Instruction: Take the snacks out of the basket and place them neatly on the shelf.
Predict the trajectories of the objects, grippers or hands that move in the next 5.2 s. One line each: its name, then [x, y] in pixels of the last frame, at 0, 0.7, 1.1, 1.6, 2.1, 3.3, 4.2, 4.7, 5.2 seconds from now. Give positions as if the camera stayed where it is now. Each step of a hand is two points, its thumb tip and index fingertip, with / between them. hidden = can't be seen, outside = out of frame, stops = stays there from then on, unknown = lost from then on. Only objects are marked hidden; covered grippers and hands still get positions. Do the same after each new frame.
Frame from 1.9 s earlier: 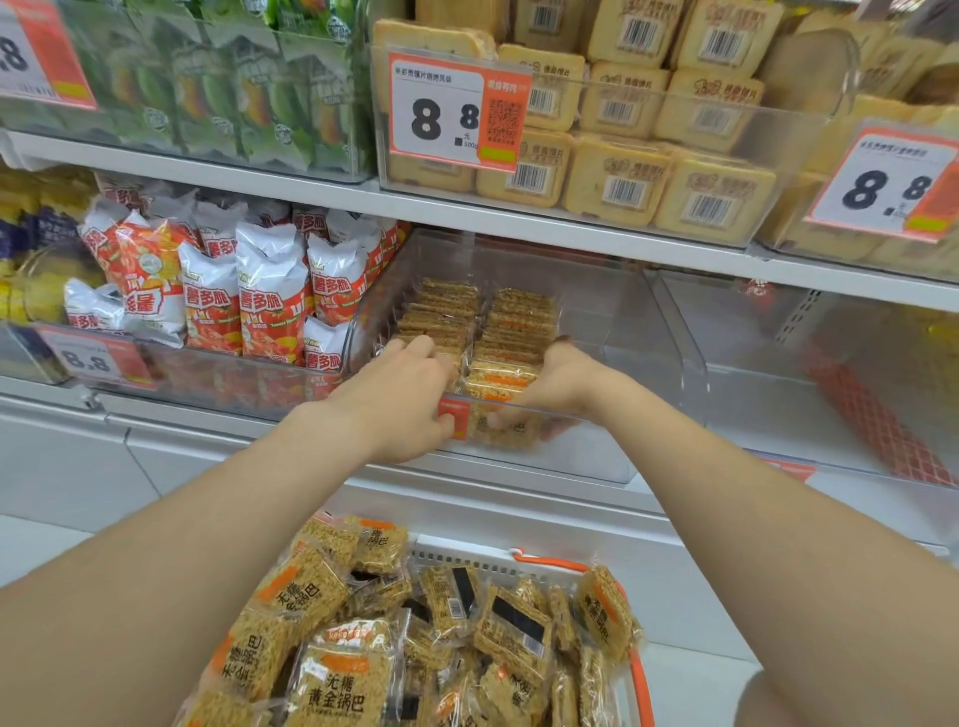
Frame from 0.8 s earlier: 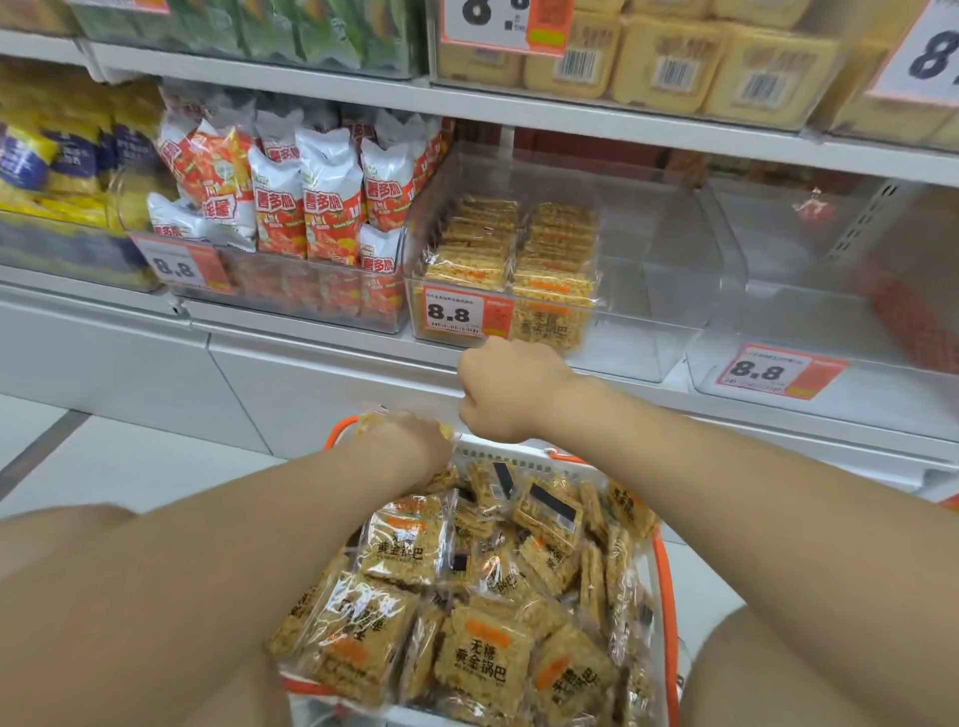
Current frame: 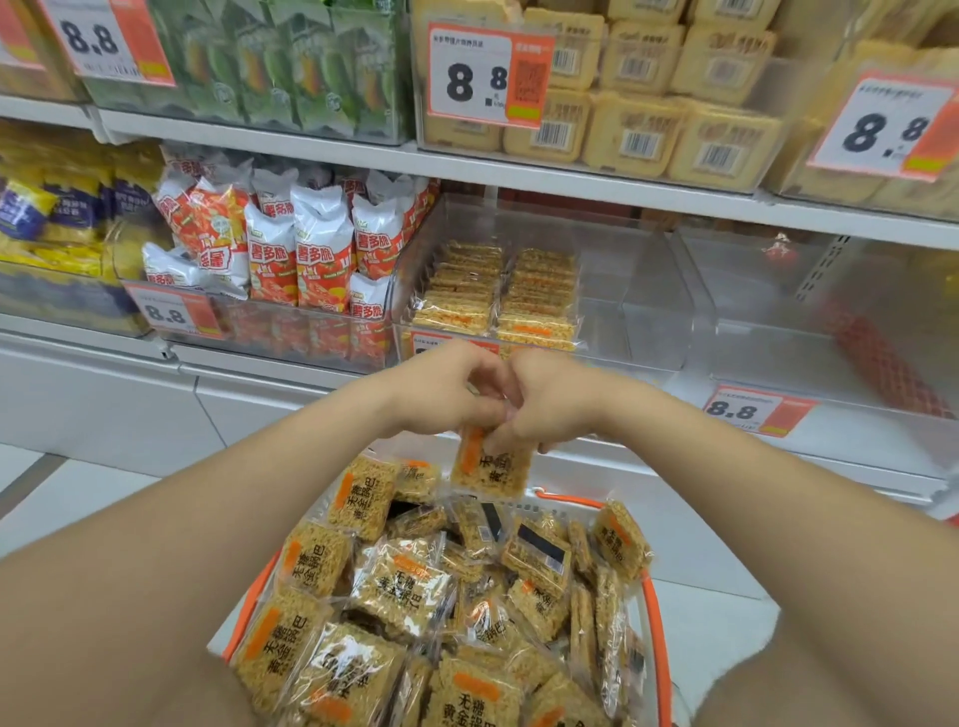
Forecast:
rice cracker packet with orange label: [491, 462] [543, 330] [556, 307] [532, 343] [527, 356] [540, 368] stops
rice cracker packet with orange label: [620, 538] [620, 538] [620, 538] [620, 538] [620, 538] [620, 538] [620, 538] [621, 550] [599, 521]
left hand: [509, 416]/[516, 404] [505, 306]/[515, 277] [475, 329]/[496, 323] [474, 338]/[493, 324] [490, 346]/[506, 339] [534, 323]/[493, 296] [508, 336]/[495, 335] [560, 509]/[556, 492] [544, 479]/[555, 454]
right hand: [487, 449]/[501, 418] [555, 299]/[551, 282] [578, 297]/[572, 276] [548, 327]/[524, 319] [546, 339]/[520, 343] [560, 270]/[545, 275] [553, 376]/[563, 384] [630, 532]/[645, 544] [625, 506]/[604, 495]

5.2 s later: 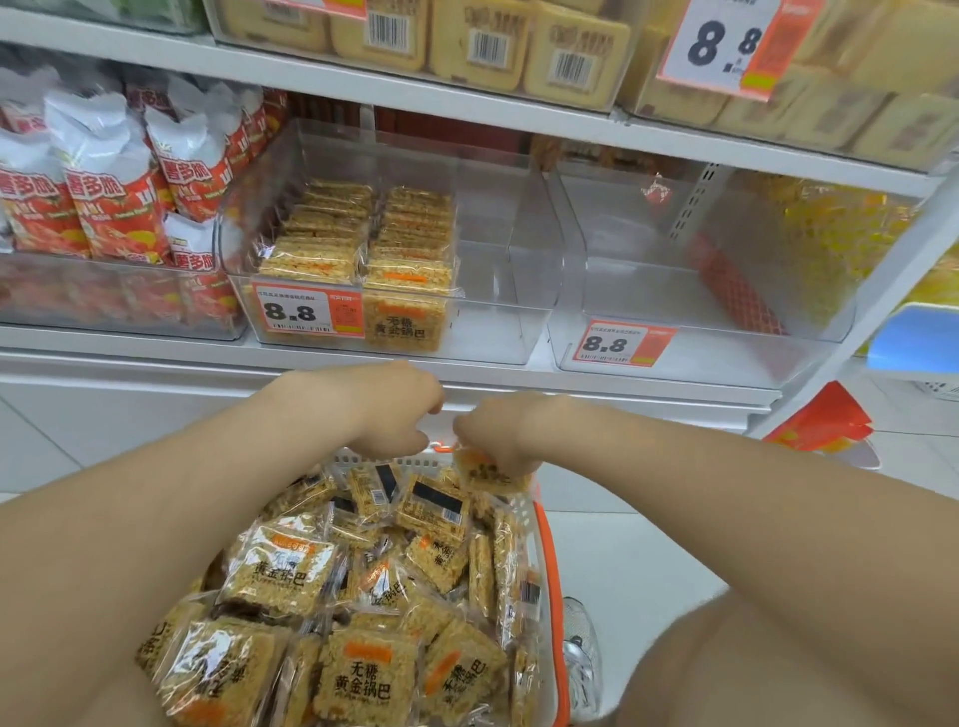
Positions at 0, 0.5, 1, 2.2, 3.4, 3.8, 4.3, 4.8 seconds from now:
rice cracker packet with orange label: [490, 468] [418, 397] [453, 209] hidden [494, 241] stops
left hand: [423, 434]/[437, 406] [374, 389]/[391, 355] [410, 237]/[392, 210] [445, 299]/[418, 261] [374, 316]/[364, 309] [388, 340]/[378, 326] [398, 477]/[383, 468] [405, 469]/[392, 460]
right hand: [510, 450]/[490, 441] [459, 363]/[439, 377] [462, 196]/[477, 180] [486, 200]/[480, 181] [486, 318]/[478, 306] [479, 349]/[485, 326] [466, 524]/[449, 500] [434, 545]/[406, 467]

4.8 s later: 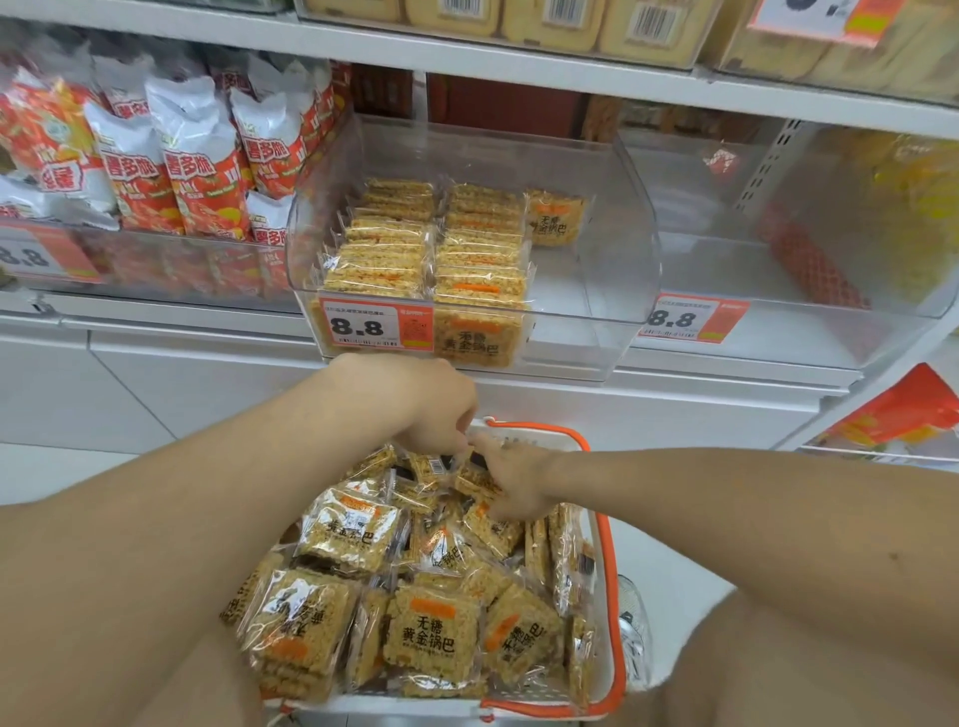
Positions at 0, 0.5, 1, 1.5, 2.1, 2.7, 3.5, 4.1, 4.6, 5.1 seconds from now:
rice cracker packet with black stripe: [478, 477] [471, 510] [443, 453] [502, 276] [497, 263] [528, 215] [548, 205] [541, 216] [538, 214] [542, 205]
left hand: [469, 438]/[454, 430] [439, 455]/[435, 432] [424, 489]/[434, 419] [507, 295]/[454, 261] [474, 312]/[482, 211] [509, 266]/[499, 153] [524, 271]/[495, 231] [520, 275]/[494, 232] [520, 282]/[496, 232] [512, 255]/[484, 242]
right hand: [491, 514]/[463, 440] [480, 525]/[456, 456] [439, 482]/[463, 449] [519, 227]/[513, 274] [501, 311]/[492, 194] [543, 189]/[532, 176] [582, 208]/[564, 170] [568, 229]/[566, 198] [570, 219]/[564, 195] [571, 220]/[560, 221]

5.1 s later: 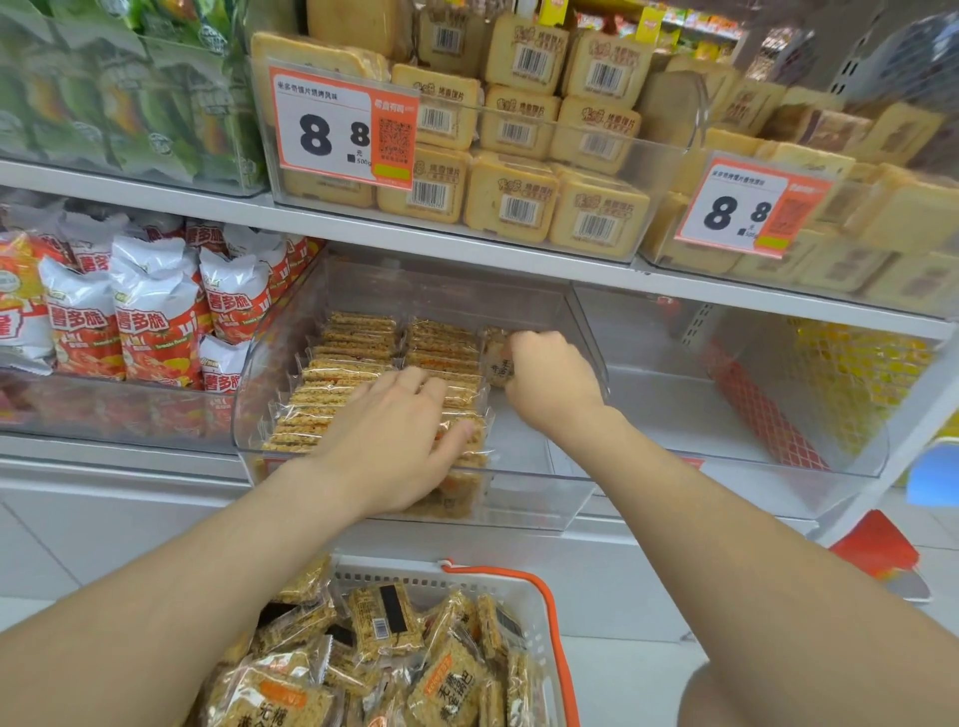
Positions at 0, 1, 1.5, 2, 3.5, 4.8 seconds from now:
rice cracker packet with black stripe: [503, 358] [519, 374] [519, 374] [519, 374] hidden hidden
rice cracker packet with orange label: hidden hidden outside [451, 568] [508, 360] [501, 366]

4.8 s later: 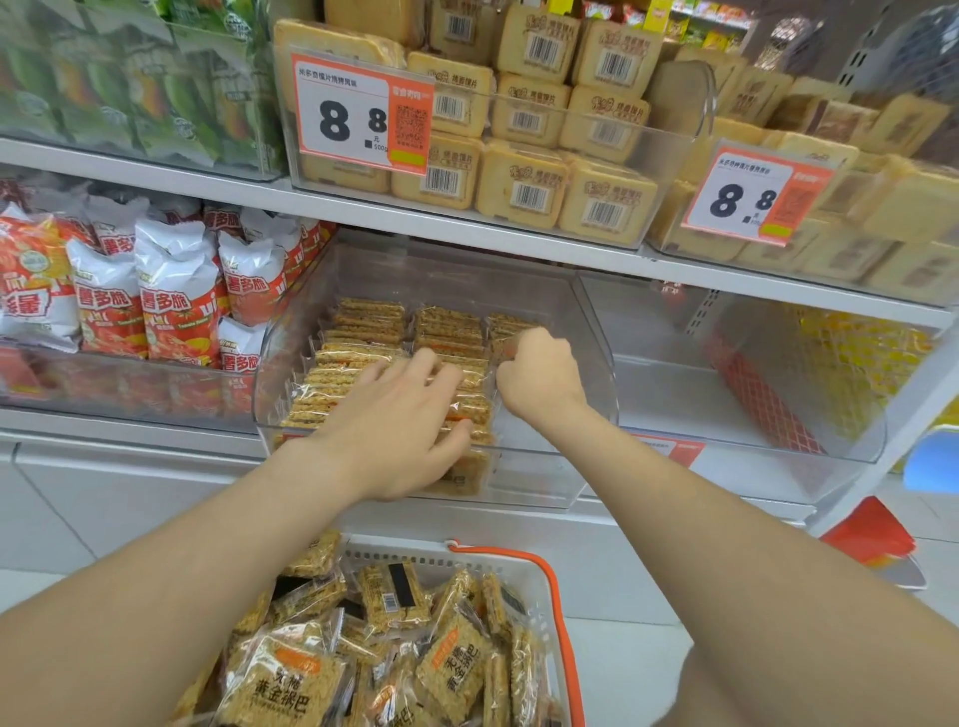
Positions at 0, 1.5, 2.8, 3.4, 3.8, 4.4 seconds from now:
rice cracker packet with orange label: [508, 349] [518, 370] [518, 370] hidden hidden hidden
rice cracker packet with orange label: [285, 685] [362, 621] [519, 322] [512, 350] [504, 354] [514, 364]
left hand: [468, 419]/[452, 395] [390, 589]/[383, 592] [451, 396]/[445, 390] [449, 418]/[434, 409] stops
right hand: [519, 366]/[515, 370] [405, 591]/[422, 591] [543, 328]/[546, 306] [555, 353]/[532, 335] [547, 362]/[524, 353] [517, 380]/[518, 366]

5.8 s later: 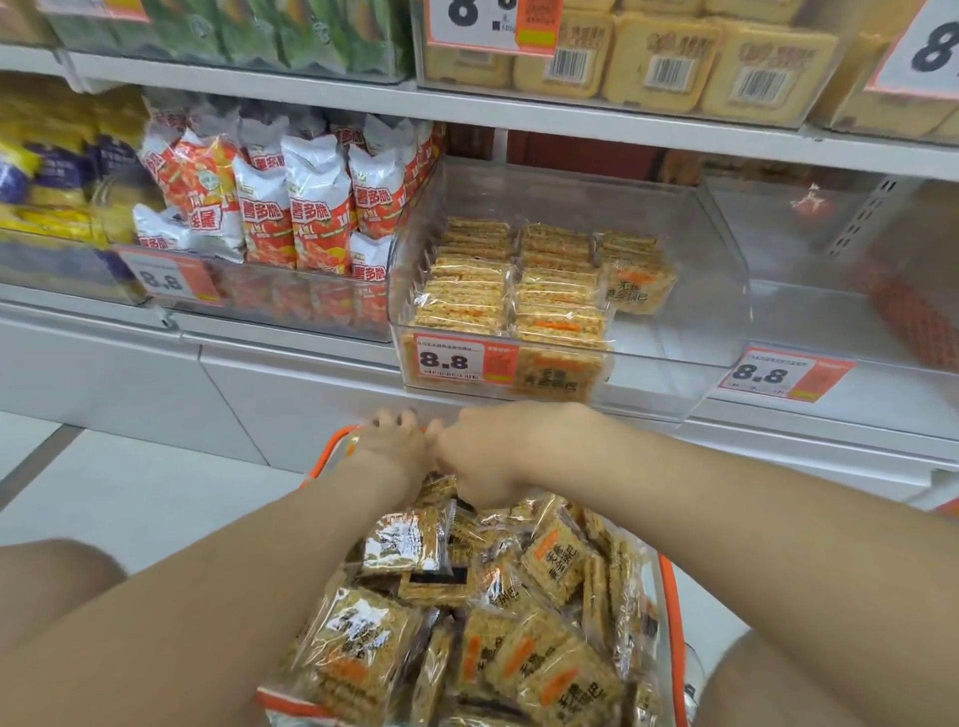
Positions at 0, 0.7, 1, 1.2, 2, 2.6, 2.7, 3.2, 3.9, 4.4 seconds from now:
rice cracker packet with orange label: hidden [502, 483] [576, 391] [552, 342] [582, 290] [638, 265] [638, 266] [626, 270] [626, 293] [626, 290]
left hand: [395, 477]/[421, 422] [532, 437]/[534, 442] [575, 336]/[554, 289] [588, 286]/[535, 229] [547, 277]/[577, 212] [577, 324]/[571, 310] [592, 340]/[580, 305] [609, 355]/[586, 301] [618, 309]/[574, 302] [617, 319]/[610, 261]
right hand: [474, 471]/[470, 472] [560, 395]/[577, 403] [548, 293]/[553, 306] [584, 273]/[566, 289] [597, 259]/[588, 257] [669, 251]/[666, 230] [673, 251]/[670, 226] [669, 255]/[652, 225] [670, 275]/[652, 268] [675, 273]/[654, 269]

